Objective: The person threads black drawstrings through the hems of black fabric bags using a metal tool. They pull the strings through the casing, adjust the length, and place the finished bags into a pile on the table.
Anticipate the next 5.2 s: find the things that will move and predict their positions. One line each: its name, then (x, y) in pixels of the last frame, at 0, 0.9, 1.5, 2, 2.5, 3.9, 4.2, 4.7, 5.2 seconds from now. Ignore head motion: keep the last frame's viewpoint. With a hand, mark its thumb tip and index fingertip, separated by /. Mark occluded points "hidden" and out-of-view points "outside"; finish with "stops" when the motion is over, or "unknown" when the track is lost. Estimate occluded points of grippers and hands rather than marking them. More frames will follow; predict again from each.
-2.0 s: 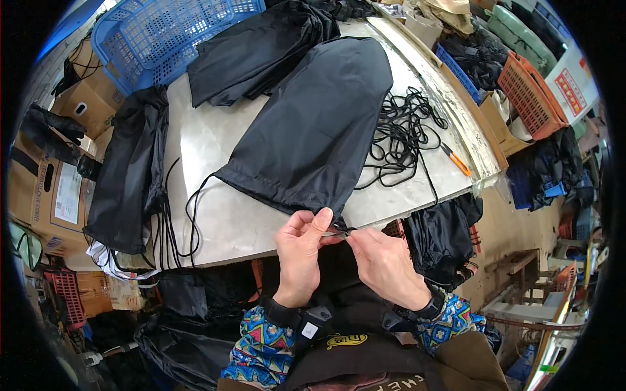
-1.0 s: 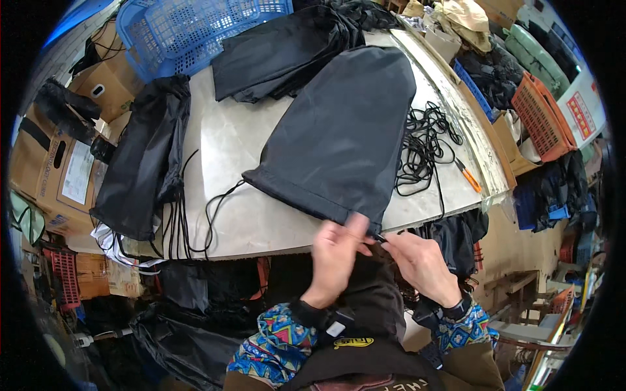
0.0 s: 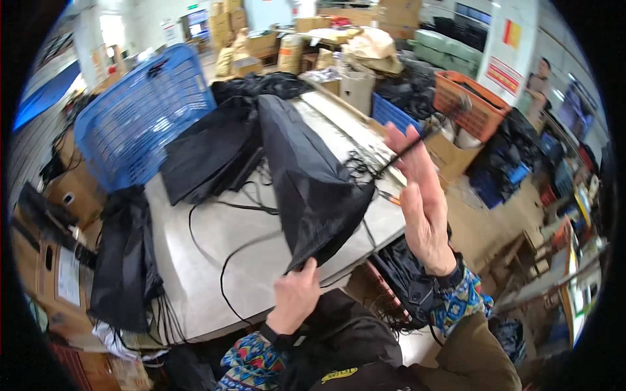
black fabric bag: (313, 191) (276, 217) (276, 219) (276, 220) (276, 219) (291, 219) (326, 199) (320, 208) (270, 206)
metal threading tool: (440, 122) (304, 261) (299, 267) (304, 263) (323, 290) (209, 205) (314, 193) (570, 161) (521, 192)
black drawstring: (396, 156) (244, 288) (238, 286) (234, 280) (219, 281) (240, 268) (233, 269) (420, 233) (350, 171)
left hand: (314, 271)/(311, 263) (310, 322)/(304, 311) (293, 290)/(295, 293) (294, 285)/(297, 289) (291, 277)/(292, 284) (305, 274)/(311, 281) (308, 280)/(303, 281) (259, 272)/(254, 271) (189, 224)/(193, 232)
right hand: (399, 186)/(403, 141) (313, 269)/(310, 276) (307, 276)/(303, 282) (311, 274)/(306, 279) (337, 298)/(330, 287) (339, 293)/(338, 291) (338, 247)/(336, 232) (584, 154)/(580, 144) (494, 192)/(490, 182)

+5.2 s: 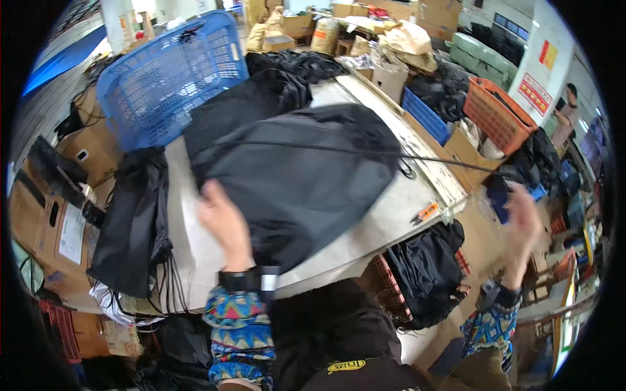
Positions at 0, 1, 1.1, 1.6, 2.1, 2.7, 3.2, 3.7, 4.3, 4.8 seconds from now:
black fabric bag: (298, 181) (197, 233) (201, 232) (266, 204) (294, 218) (229, 234) (128, 233) (142, 233) stops
metal threading tool: (543, 207) (455, 230) (453, 231) (419, 247) (369, 266) (363, 296) (363, 289) (366, 275) (370, 257) (414, 201)
black drawstring: (391, 154) (229, 263) stops
black drawstring: hidden hidden hidden hidden hidden hidden hidden (336, 236) (350, 239) (291, 268)
orange thread snips: (425, 213) (423, 210) (424, 211) (427, 201) (430, 193) stops
left hand: (209, 189)/(212, 199) (137, 286)/(149, 289) (141, 285)/(153, 288) (233, 275)/(250, 263) (236, 276)/(254, 257) (220, 237)/(217, 219) (115, 217)/(106, 213) (186, 201)/(186, 199) (345, 256)/(344, 257) (128, 313)/(129, 316)
right hand: (520, 201)/(517, 191) (441, 216)/(438, 205) (430, 221)/(426, 210) (422, 196)/(421, 189) (378, 252)/(367, 233) (354, 292)/(349, 270) (357, 282)/(354, 270) (358, 250)/(357, 241) (355, 256)/(347, 244) (411, 211)/(408, 199)

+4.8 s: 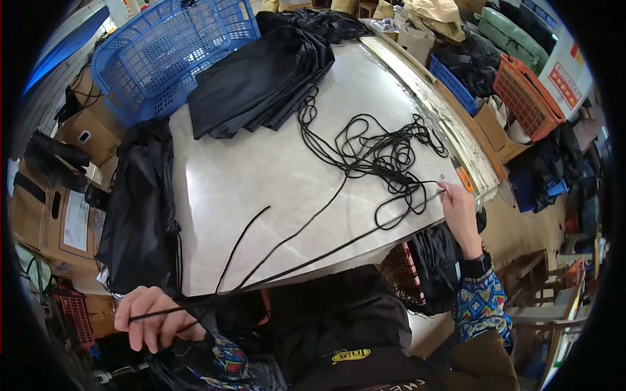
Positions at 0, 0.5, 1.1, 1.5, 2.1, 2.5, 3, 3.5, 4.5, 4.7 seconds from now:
metal threading tool: (445, 186) hidden hidden hidden hidden hidden (365, 249) (340, 257) (401, 278) (347, 297)
black drawstring: (303, 264) (306, 260) (322, 262) (331, 232) (300, 252) (291, 223) (315, 251) (320, 257) (335, 271) (314, 274)
left hand: (125, 320)/(126, 324) (146, 304)/(157, 311) (292, 250)/(284, 251) (315, 262)/(314, 260) (205, 269)/(202, 257) (287, 246)/(301, 247) (300, 246)/(314, 234) (313, 262)/(318, 253) (312, 263)/(319, 259) (289, 240)/(289, 237)
right hand: (441, 197)/(438, 182) (446, 190)/(440, 199) (370, 211)/(371, 198) (336, 278)/(323, 250) (392, 185)/(391, 195) (382, 191)/(379, 202) (328, 272)/(328, 278) (344, 267)/(332, 259) (351, 283)/(340, 270) (352, 300)/(342, 293)

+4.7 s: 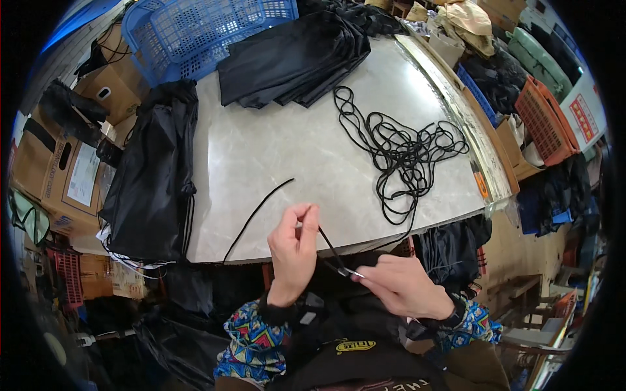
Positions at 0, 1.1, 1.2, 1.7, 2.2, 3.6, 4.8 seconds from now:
black fabric bag: (291, 59) (310, 124) (321, 147) (342, 183) (359, 168) (369, 153) (360, 154)
metal threading tool: (364, 279) (397, 227) (402, 234) (389, 246) (403, 241) (391, 219) (429, 289)
black drawstring: (333, 251) (396, 222) (401, 225) (385, 243) (399, 237) (386, 215) (392, 240)
left hand: (314, 212)/(313, 210) (329, 208)/(335, 198) (341, 230)/(344, 214) (313, 279)/(314, 279) (361, 262)/(359, 262) (357, 227)/(366, 233) (364, 235)/(366, 239)
right hand: (368, 282)/(360, 273) (404, 240)/(388, 243) (405, 240)/(391, 241) (401, 259)/(388, 262) (410, 254)/(397, 257) (398, 235)/(397, 225) (381, 267)/(379, 247)

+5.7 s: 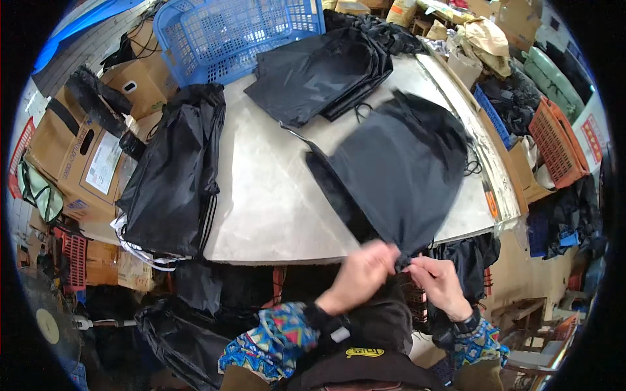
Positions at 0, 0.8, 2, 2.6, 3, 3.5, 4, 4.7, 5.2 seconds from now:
black fabric bag: (396, 176) (390, 162) (374, 168) (378, 165) (376, 164) (360, 156) (384, 173) (447, 158) (431, 152)
metal threading tool: (291, 132) (504, 232) (388, 246) (401, 261) (443, 292) (429, 257) (399, 258) (505, 144) (469, 198)
black drawstring: (406, 264) (474, 233) (269, 231) (273, 234) (272, 229) (373, 235) (293, 218) (487, 151) (398, 190)
left hand: (392, 254)/(390, 267) (327, 234)/(341, 222) (379, 250)/(375, 248) (372, 231)/(377, 236) (374, 234)/(379, 240) (338, 215)/(341, 222) (383, 239)/(383, 254) (415, 242)/(410, 238) (359, 202)/(378, 199)
right hand: (413, 270)/(407, 269) (521, 228)/(521, 218) (383, 258)/(381, 251) (403, 271)/(407, 259) (395, 267)/(398, 254) (447, 269)/(444, 259) (419, 267)/(419, 260) (476, 169)/(470, 147) unknown

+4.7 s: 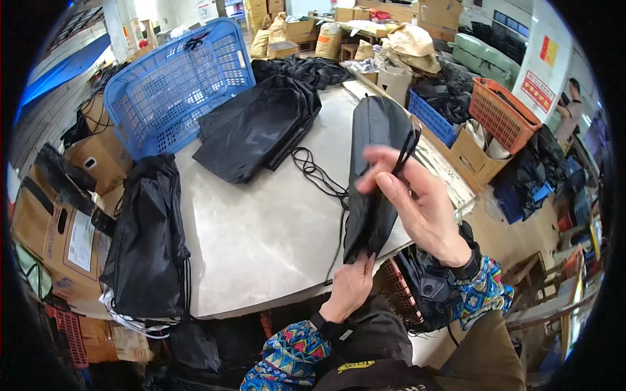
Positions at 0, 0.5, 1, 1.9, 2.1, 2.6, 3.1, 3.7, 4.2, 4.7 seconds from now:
black fabric bag: (377, 176) (363, 174) (336, 192) (336, 192) (336, 190) (312, 185) (317, 167) (334, 157) (333, 163) (333, 163)
metal threading tool: (408, 152) (393, 207) (379, 247) (382, 245) (401, 251) (349, 230) (361, 235) (379, 233) (394, 219) (400, 219)
black drawstring: (401, 161) (332, 219) (278, 261) (291, 279) (291, 279) (221, 235) (213, 240) (213, 240) (234, 231) (235, 241)
black drawstring: hidden hidden hidden hidden hidden hidden hidden (358, 248) (375, 240) (374, 235)
left hand: (371, 257)/(367, 255) (313, 237)/(329, 230) (356, 251)/(346, 235) (259, 250)/(246, 225) (269, 229)/(260, 213) (200, 248)/(194, 237) (261, 199)/(266, 187) (302, 206)/(307, 190) (244, 281)/(240, 277) (373, 239)/(365, 234)

